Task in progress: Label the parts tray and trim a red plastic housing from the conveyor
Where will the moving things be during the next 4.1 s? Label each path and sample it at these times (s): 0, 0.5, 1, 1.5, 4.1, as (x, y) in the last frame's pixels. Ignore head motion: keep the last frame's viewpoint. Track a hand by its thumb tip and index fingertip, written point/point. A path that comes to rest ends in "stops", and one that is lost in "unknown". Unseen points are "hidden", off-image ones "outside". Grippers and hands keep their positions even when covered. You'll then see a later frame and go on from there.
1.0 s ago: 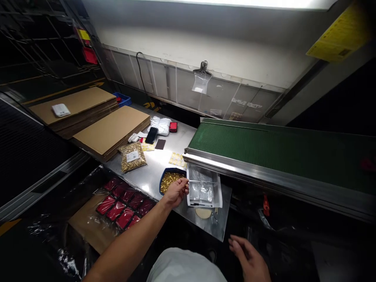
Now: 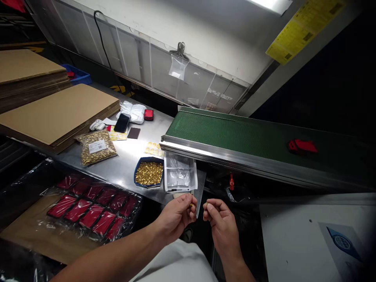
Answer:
small brass inserts: (200, 205) (204, 210) (207, 214) (201, 217) hidden
left hand: (193, 196)/(195, 203) (198, 202)/(200, 201) (198, 215)/(195, 206) (192, 223)/(195, 212) unknown
right hand: (208, 205)/(208, 202) (211, 215)/(208, 210) (212, 215)/(208, 213) (204, 219)/(202, 215) outside

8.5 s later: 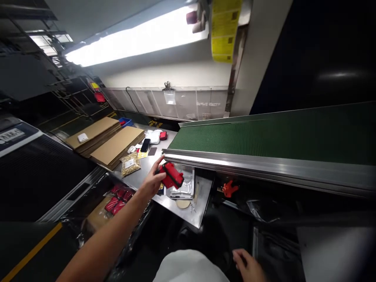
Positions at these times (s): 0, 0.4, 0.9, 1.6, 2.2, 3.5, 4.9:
red and black plastic housing: (171, 175) (122, 199) (112, 198) (127, 206) (124, 209) (123, 211) (125, 207)
metal nail clipper: (193, 207) (193, 207) (193, 208) (193, 216) (193, 216) hidden hidden
round beige pad: (183, 204) (183, 204) (183, 204) (183, 204) (183, 204) (133, 203) (124, 193)
left hand: (164, 172)/(163, 156) (112, 189)/(134, 181) (105, 185)/(125, 182) (119, 191)/(140, 187) (117, 195)/(140, 189) (119, 196)/(135, 192) (123, 192)/(135, 191)
right hand: (228, 249)/(226, 254) (190, 213)/(196, 211) (189, 212)/(195, 215) (191, 219)/(194, 218) (192, 217)/(194, 214) (132, 210)/(130, 200) (135, 206)/(131, 202)

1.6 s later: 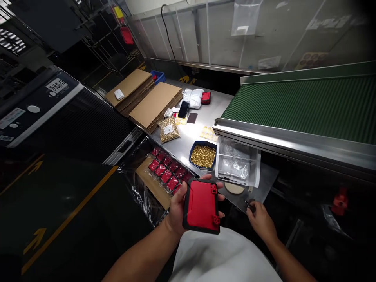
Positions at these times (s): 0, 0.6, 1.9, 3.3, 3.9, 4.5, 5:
red and black plastic housing: (201, 205) (202, 213) (198, 212) (200, 208) (194, 204) (192, 212) (194, 211)
round beige pad: (234, 187) (234, 187) (225, 219) (223, 211) (249, 189) (225, 185) (224, 185)
left hand: (187, 181)/(211, 175) (188, 189)/(212, 180) (187, 186)/(205, 184) (192, 182)/(208, 184) (179, 180)/(205, 180) (178, 186)/(202, 187) (178, 185)/(205, 190)
right hand: (249, 208)/(250, 206) (250, 206)/(251, 203) (219, 222)/(215, 208) (220, 215)/(214, 207) (245, 189)/(244, 194) (227, 188)/(225, 190) (248, 204)/(248, 200)

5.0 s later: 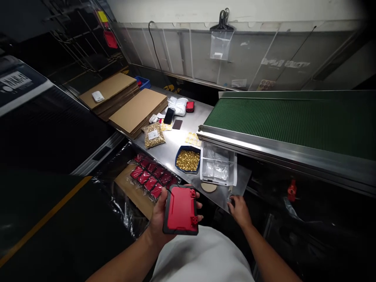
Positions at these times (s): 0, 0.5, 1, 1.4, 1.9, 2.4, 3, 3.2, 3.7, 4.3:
red and black plastic housing: (182, 210) (184, 223) (185, 230) (183, 231) (189, 228) (196, 215) (210, 213) (209, 205) (206, 208) (203, 222)
metal nail clipper: (231, 200) (230, 200) (224, 198) (212, 204) (211, 204) (209, 186) (230, 180) (249, 197) (231, 204) (234, 201)
left hand: (165, 187)/(191, 189) (168, 195)/(194, 191) (166, 198)/(194, 196) (167, 201)/(192, 196) (172, 202)/(195, 195) (208, 245)/(181, 208) (216, 227)/(219, 189) (217, 243)/(214, 182) (214, 260)/(208, 181) (214, 269)/(209, 195)
right hand: (228, 203)/(228, 199) (229, 202)/(228, 201) (222, 200)/(227, 184) (210, 212)/(213, 196) (211, 209)/(213, 198) (214, 181)/(209, 188) (243, 177)/(237, 175) (251, 183)/(244, 182) (219, 207)/(219, 196) (239, 191)/(226, 188)

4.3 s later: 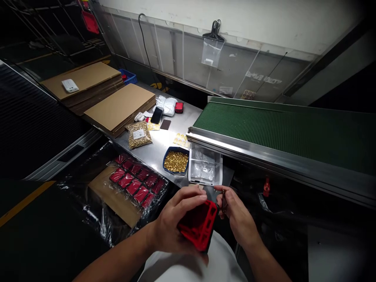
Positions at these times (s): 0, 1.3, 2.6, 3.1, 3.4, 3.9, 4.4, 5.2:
red and black plastic housing: (199, 225) (184, 219) (188, 237) (180, 229) (175, 232) (170, 226) (175, 220) (174, 225)
metal nail clipper: (224, 201) (223, 242) (221, 217) (216, 195) (216, 203) (219, 203) (179, 207) (175, 212)
left hand: (209, 270)/(205, 197) (200, 269)/(198, 194) (199, 265)/(200, 210) (190, 264)/(187, 206) (171, 215)/(174, 208) (172, 197)/(182, 202) (158, 189)/(179, 193) (157, 189)/(182, 193)
right hand: (228, 191)/(216, 189) (236, 247)/(223, 221) (224, 222)/(227, 211) (218, 198)/(220, 191) (216, 204)/(217, 201) (218, 204)/(220, 205) (180, 213)/(180, 209) (174, 218)/(173, 218)

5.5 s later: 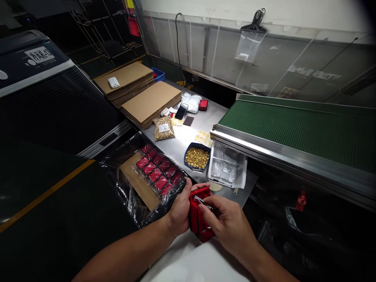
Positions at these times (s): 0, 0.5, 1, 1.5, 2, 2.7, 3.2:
red and black plastic housing: (201, 214) (206, 222) (207, 228) (208, 228) (208, 230) (209, 234) (210, 229)
metal nail clipper: (203, 203) (204, 201) (205, 203) (206, 207) (209, 205) (209, 210) (222, 216)
left hand: (187, 178)/(208, 185) (191, 180)/(211, 192) (195, 183)/(218, 198) (195, 183)/(218, 198) (197, 183)/(220, 200) (198, 185)/(220, 205) (193, 184)/(218, 202)
right hand: (204, 206)/(202, 211) (207, 207)/(203, 202) (210, 209)/(203, 207) (212, 215)/(208, 206) (216, 213)/(209, 202) (216, 218)/(208, 206) (227, 229)/(225, 215)

